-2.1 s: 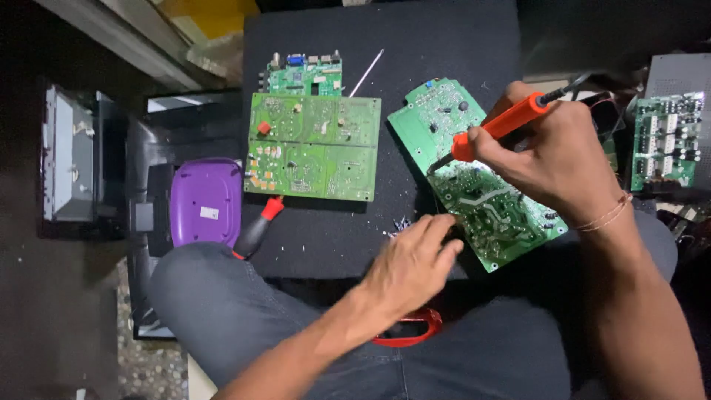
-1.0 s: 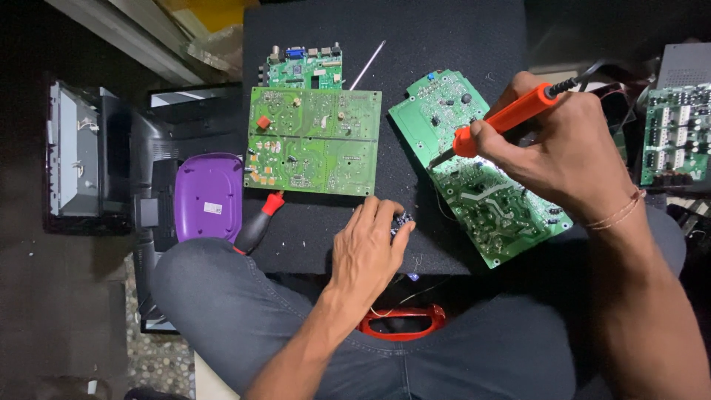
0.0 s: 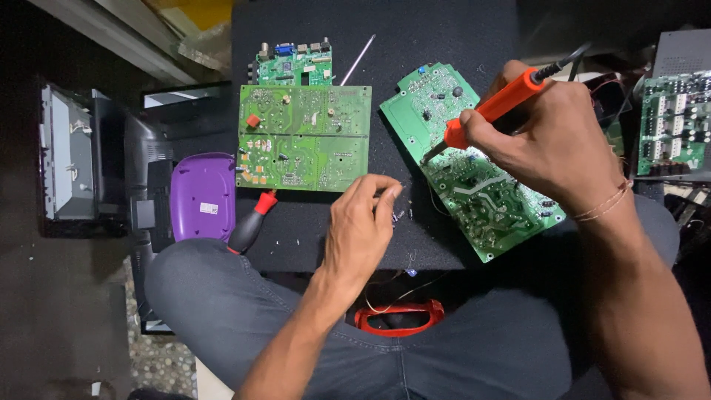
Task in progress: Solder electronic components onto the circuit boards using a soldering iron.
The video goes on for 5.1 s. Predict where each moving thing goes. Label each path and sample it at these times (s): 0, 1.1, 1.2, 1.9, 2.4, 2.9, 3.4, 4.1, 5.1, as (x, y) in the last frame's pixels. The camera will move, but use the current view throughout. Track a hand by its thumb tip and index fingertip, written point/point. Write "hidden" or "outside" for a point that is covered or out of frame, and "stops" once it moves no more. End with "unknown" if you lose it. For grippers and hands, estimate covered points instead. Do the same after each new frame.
left hand: (393, 190)/(395, 189) (396, 145)/(402, 137) (399, 147)/(405, 138) (405, 151)/(406, 145) (408, 154)/(410, 147) (411, 156)/(414, 148) (417, 159)/(420, 149) (415, 159)/(420, 150) (395, 158)/(400, 146)

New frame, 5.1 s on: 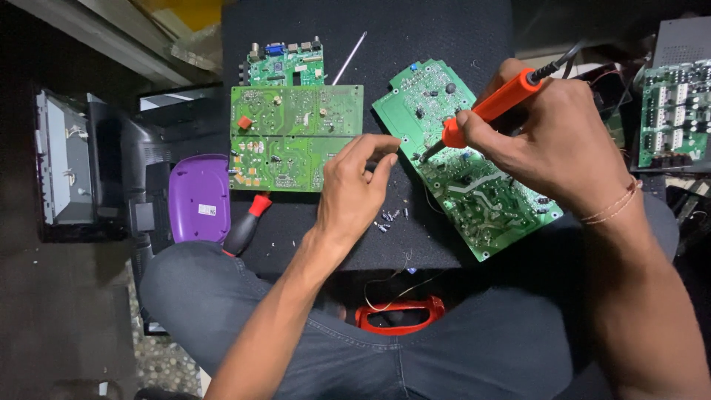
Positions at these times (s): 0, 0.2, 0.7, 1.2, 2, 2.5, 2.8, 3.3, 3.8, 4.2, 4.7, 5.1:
orange soldering iron: (495, 104) (497, 102) (518, 93) (586, 50) (597, 42) (588, 44) (577, 47) (581, 46) (573, 51) (573, 48) (551, 64) (529, 78)
left hand: (392, 158)/(397, 147) (382, 156)/(389, 144) (374, 171)/(376, 164) (409, 219)/(393, 213) (411, 212)/(406, 211) (411, 216)/(411, 213) (413, 220)/(416, 217) (408, 204)/(416, 198) (400, 189)/(415, 165) (412, 190)/(416, 181) (397, 193)/(412, 174) (404, 189)/(406, 183)
right hand: (464, 118)/(497, 126) (465, 115)/(497, 124) (486, 95)/(507, 103) (564, 33)/(580, 46) (565, 26)/(585, 44) (554, 29)/(573, 47) (545, 34)/(561, 49) (549, 31)/(567, 50) (547, 36)/(572, 57) (549, 37)/(576, 57) (526, 53)/(553, 74) (504, 78)/(530, 96)

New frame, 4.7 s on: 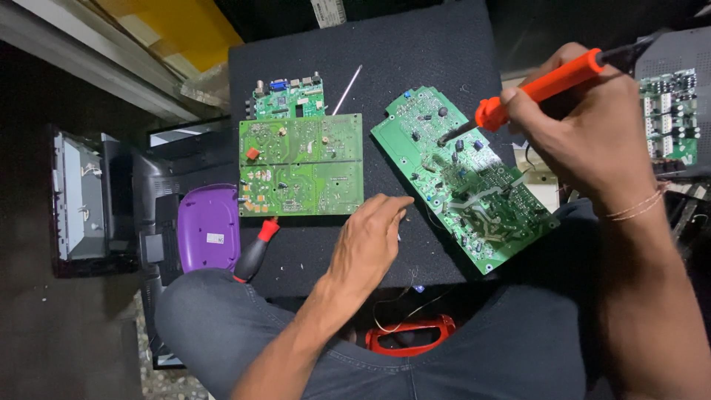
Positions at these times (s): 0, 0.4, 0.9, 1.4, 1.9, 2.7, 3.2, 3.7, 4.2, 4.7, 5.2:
orange soldering iron: (528, 94) (509, 107) (498, 112) (496, 114) (493, 116) (495, 114) stops
left hand: (397, 217)/(410, 198) (403, 213)/(404, 207) (405, 212)/(408, 209) (404, 213)/(409, 206) (404, 214)/(410, 208) (407, 215)/(410, 209) (408, 208)/(410, 203) (405, 180)/(408, 173) (406, 164)/(408, 158) (414, 164)/(414, 159) (420, 163)/(419, 155)
right hand: (504, 86)/(531, 103) (487, 109)/(512, 123) (476, 113)/(508, 129) (475, 118)/(505, 132) (471, 120)/(505, 133) (473, 118)/(508, 130) (471, 114)/(503, 123) (471, 114)/(507, 126) (472, 113)/(506, 128) (474, 113)/(512, 127) (474, 110)/(506, 128)

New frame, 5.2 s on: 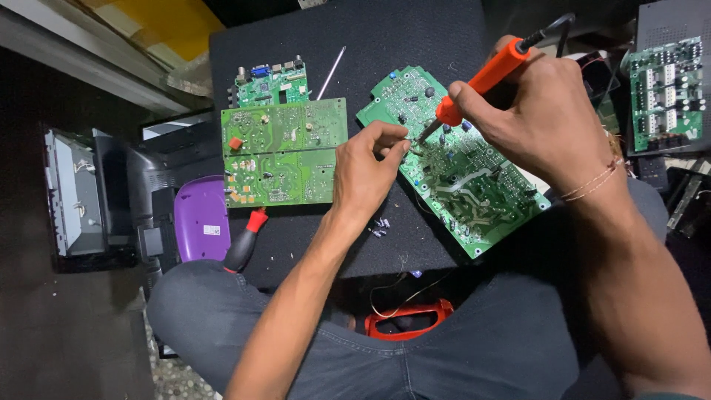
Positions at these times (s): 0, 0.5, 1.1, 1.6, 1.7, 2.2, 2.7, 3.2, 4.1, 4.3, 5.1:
orange soldering iron: (478, 84) (480, 86) (485, 85) (486, 84) (485, 85) (487, 84) stops
right hand: (456, 86)/(490, 103) (456, 87)/(492, 102) (461, 86)/(503, 108) (461, 84)/(502, 109) (463, 84)/(499, 109) (463, 83)/(500, 108) (470, 80)/(504, 110) (472, 81)/(509, 109) (465, 84)/(504, 107) (464, 85)/(490, 122) (467, 81)/(504, 109)

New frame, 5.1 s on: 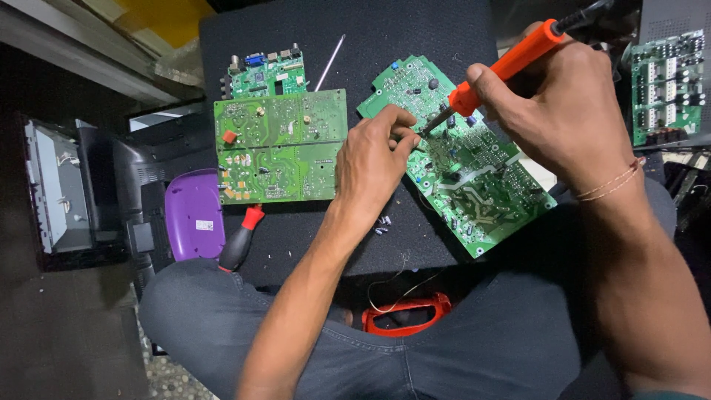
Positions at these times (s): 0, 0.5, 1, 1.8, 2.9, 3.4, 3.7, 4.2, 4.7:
orange soldering iron: (500, 70) (503, 71) (514, 60) (553, 20) (572, 14) (565, 27) (565, 72) (558, 94) (580, 112)
small capacitor: hidden hidden hidden hidden (368, 197) (374, 188) (371, 182) (381, 175) (406, 157)
left hand: (416, 139)/(412, 125) (417, 140)/(412, 132) (397, 129)/(399, 125) (371, 218)/(372, 209) (365, 204)/(369, 186) (365, 193)/(375, 187) (364, 187)/(373, 183) (370, 182)/(382, 169) (397, 164)/(404, 155)
right hand: (474, 68)/(512, 98) (477, 68)/(496, 115) (484, 53)/(510, 85) outside/(529, 22) outside/(553, 25) outside/(542, 39) (539, 59)/(559, 68) (533, 75)/(549, 95) (564, 93)/(572, 117)

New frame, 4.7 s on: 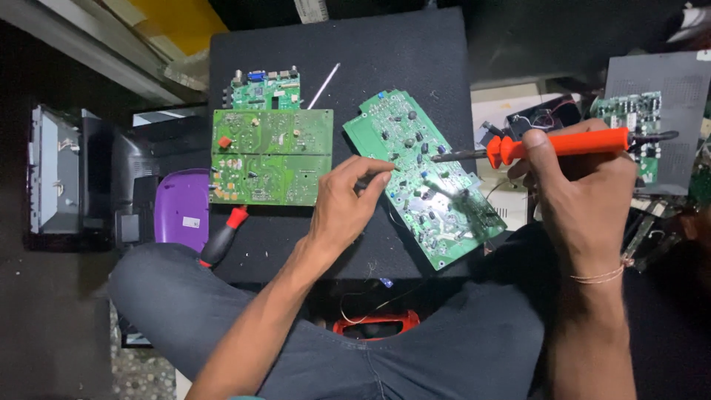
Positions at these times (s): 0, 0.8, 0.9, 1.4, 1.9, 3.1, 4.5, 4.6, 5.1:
orange soldering iron: (542, 147) (504, 142) (500, 141) (488, 144) (482, 146) (484, 138) (486, 143) stops
right hand: (529, 129)/(535, 151) (488, 133)/(501, 141) (488, 130)/(499, 143) (475, 133)/(486, 141) (470, 135)/(478, 146) (469, 130)/(479, 145) (468, 134)/(475, 154) (468, 135)/(479, 148) (468, 135)/(476, 155)

